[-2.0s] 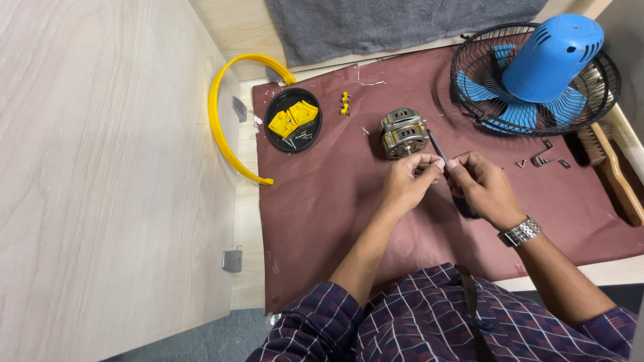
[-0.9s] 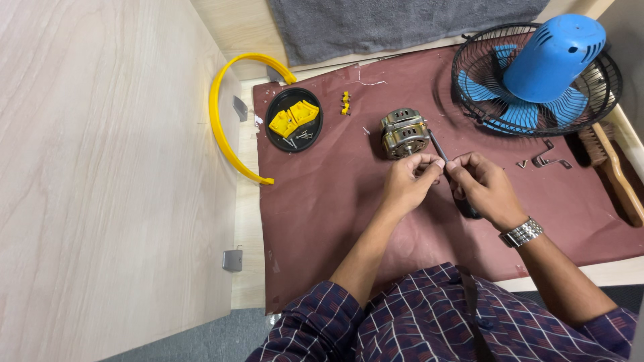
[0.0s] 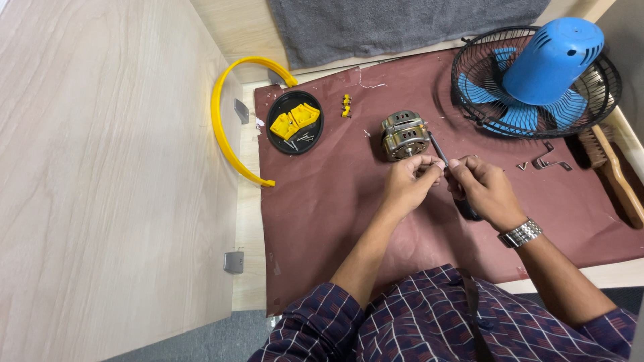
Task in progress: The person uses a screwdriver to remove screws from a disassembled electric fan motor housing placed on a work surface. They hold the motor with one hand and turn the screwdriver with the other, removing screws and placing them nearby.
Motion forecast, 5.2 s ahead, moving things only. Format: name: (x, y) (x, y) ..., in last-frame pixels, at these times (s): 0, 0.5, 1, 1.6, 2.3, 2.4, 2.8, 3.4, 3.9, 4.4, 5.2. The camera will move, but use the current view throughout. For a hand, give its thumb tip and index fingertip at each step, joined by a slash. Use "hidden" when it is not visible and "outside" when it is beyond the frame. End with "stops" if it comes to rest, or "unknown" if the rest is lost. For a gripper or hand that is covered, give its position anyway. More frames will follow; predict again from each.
small metal screw with nut: (446, 165) (450, 168) (445, 167) (448, 166) (448, 168) (449, 169) (450, 167) (449, 167) (450, 170) (453, 173) (475, 171)
left hand: (441, 166)/(443, 165) (442, 167)/(444, 165) (442, 166)/(444, 164) (443, 167)/(445, 164) (446, 171)/(447, 168) (448, 172)/(449, 167) (448, 171)/(451, 167) (445, 170)/(448, 167) (448, 174)/(450, 171) (447, 178)/(446, 163) (409, 167)/(382, 121)
right hand: (453, 164)/(454, 182) (459, 158)/(451, 176) (451, 170)/(451, 171) (455, 163)/(453, 178) (455, 168)/(456, 180) (457, 164)/(459, 185) (460, 161)/(458, 185) (459, 169)/(457, 183) (459, 169)/(456, 188) (464, 182)/(467, 181) (476, 171)/(482, 171)

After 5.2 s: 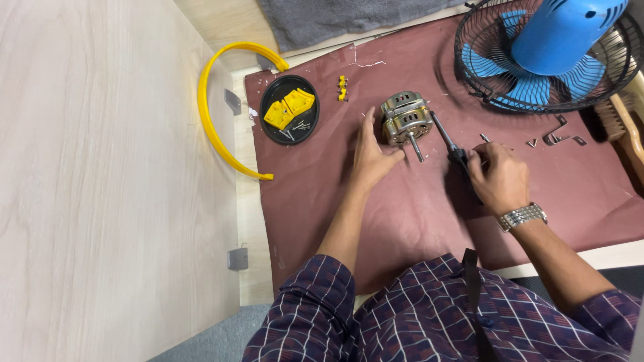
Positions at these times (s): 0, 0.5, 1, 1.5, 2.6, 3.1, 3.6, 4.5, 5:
metal fan motor: (406, 117) (410, 116) (411, 119) (410, 123) (420, 117) (416, 116) stops
black-handled screwdriver: (457, 153) (463, 155) (467, 155) (466, 154) (467, 153) (465, 164) stops
small metal screw with nut: (468, 156) (482, 154) stops
left hand: (402, 153)/(371, 105) (412, 146)/(386, 91) (413, 140)/(394, 98) (411, 146)/(407, 106) (434, 136)/(423, 96) (431, 136)/(419, 98) (434, 130)/(417, 99) (425, 135)/(418, 101) (429, 136)/(417, 99)
right hand: (472, 153)/(479, 154) (462, 172)/(472, 156) (468, 167)/(477, 157) (467, 167)/(477, 157) (475, 164)/(469, 174) (472, 173)/(466, 182) (472, 174)/(468, 187) (474, 173)/(468, 182) (471, 171)/(472, 179)

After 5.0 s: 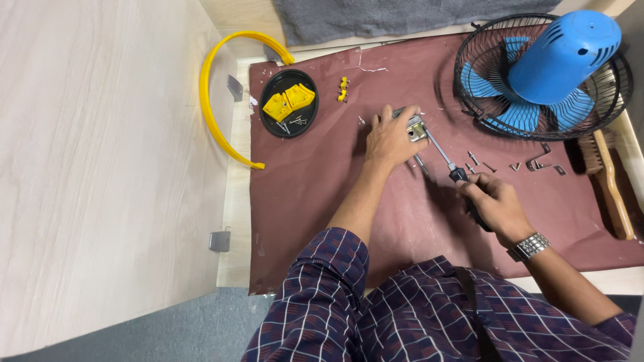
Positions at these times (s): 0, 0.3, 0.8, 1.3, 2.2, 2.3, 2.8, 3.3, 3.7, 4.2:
right hand: (461, 184)/(461, 191) (465, 183)/(459, 188) (462, 183)/(455, 190) (459, 188)/(454, 193) (472, 180)/(449, 187) (473, 180)/(451, 187) (471, 179)/(450, 187) (469, 178)/(449, 187) (463, 180)/(467, 184) (471, 174)/(458, 186)

